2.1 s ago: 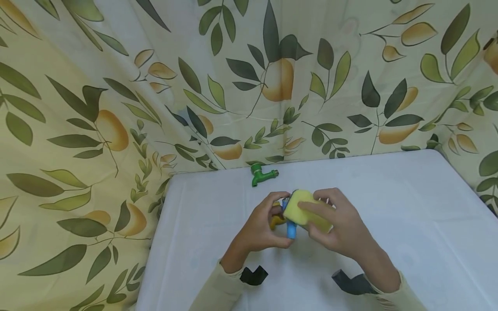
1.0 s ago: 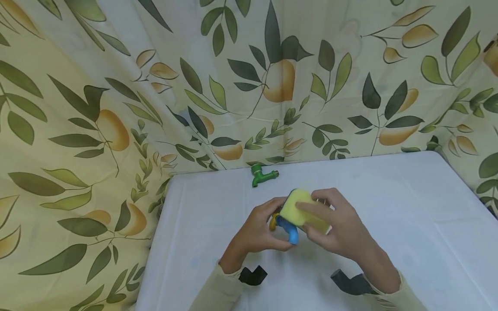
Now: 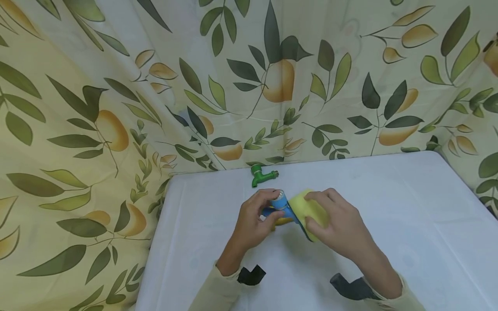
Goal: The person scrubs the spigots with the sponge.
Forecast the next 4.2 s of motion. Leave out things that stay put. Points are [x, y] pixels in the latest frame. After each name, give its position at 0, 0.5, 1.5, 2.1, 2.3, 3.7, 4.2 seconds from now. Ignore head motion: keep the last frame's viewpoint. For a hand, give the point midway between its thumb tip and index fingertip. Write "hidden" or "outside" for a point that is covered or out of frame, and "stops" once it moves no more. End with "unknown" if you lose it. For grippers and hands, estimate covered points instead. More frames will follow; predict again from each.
yellow sponge: [307, 213] [307, 212] [308, 206] [302, 207] [300, 203] [297, 204] [303, 208]
blue spigot: [282, 209] [279, 205] [278, 206] [274, 209] [275, 207] [278, 213] [280, 221]

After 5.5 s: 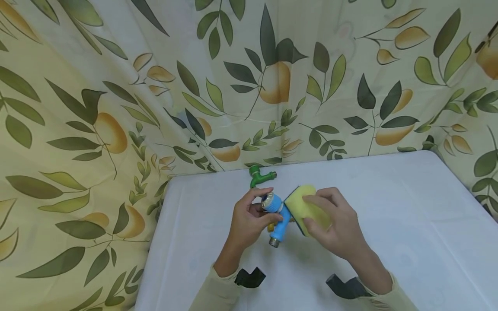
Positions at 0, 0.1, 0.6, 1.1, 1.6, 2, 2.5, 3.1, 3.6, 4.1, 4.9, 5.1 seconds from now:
yellow sponge: [305, 208] [305, 212] [304, 208] [304, 212] [305, 217] [306, 215] [298, 219] [305, 202] [296, 214] [310, 204] [299, 212] [299, 206]
blue spigot: [281, 216] [278, 217] [281, 205] [279, 203] [279, 204] [281, 206] [279, 200] [281, 209] [269, 213] [271, 212] [270, 212] [274, 206]
left hand: [287, 204] [287, 202] [288, 200] [288, 200] [288, 200] [288, 204] [284, 200] [281, 200] [278, 199] [275, 198] [279, 200] [285, 209]

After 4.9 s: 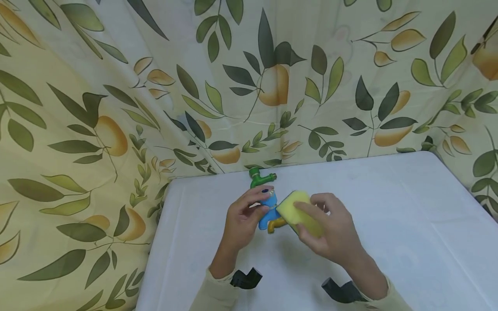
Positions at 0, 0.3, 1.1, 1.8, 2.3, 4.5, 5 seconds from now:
yellow sponge: [298, 213] [299, 207] [297, 201] [302, 186] [306, 200] hidden [299, 190]
blue spigot: [269, 213] [273, 207] [276, 208] [279, 201] [267, 207] [265, 206] [271, 205]
left hand: [278, 202] [285, 210] [286, 215] [284, 215] [265, 193] [267, 195] [267, 198]
right hand: [310, 210] [308, 204] [310, 198] [308, 189] [313, 190] unknown

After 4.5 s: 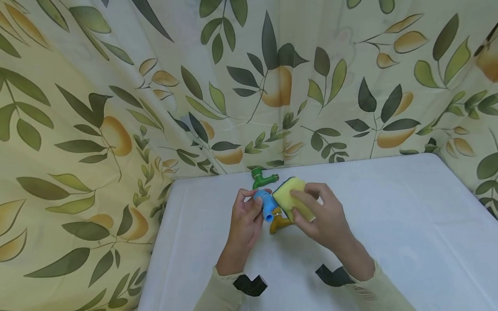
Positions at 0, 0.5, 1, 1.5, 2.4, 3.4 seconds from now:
yellow sponge: hidden [302, 190] [310, 188] [317, 186] [318, 198] [316, 200]
blue spigot: [268, 206] [273, 205] [272, 209] [265, 195] [269, 199] [269, 199]
left hand: [269, 195] [270, 198] [271, 200] [267, 184] [276, 187] [267, 179]

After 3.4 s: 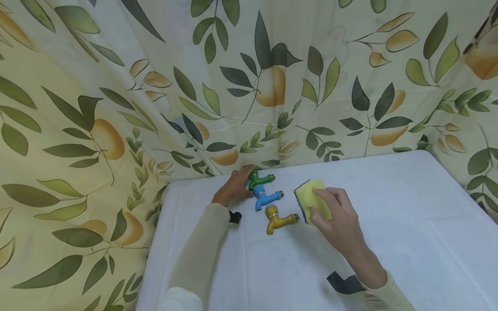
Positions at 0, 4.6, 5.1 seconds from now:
yellow sponge: [312, 200] [295, 209] [290, 211]
green spigot: [258, 180] [276, 212] [278, 226]
left hand: [263, 179] [288, 210] [290, 211]
right hand: [321, 201] [303, 205] [301, 206]

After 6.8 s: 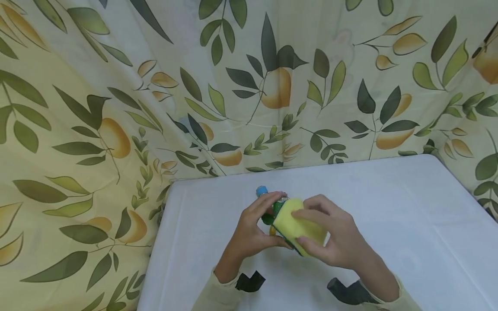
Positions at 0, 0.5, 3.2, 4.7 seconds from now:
yellow sponge: [296, 225] [300, 212] hidden [301, 212]
green spigot: [273, 216] [279, 224] [279, 202] [276, 203]
left hand: [296, 220] [296, 218] [282, 213] [276, 201]

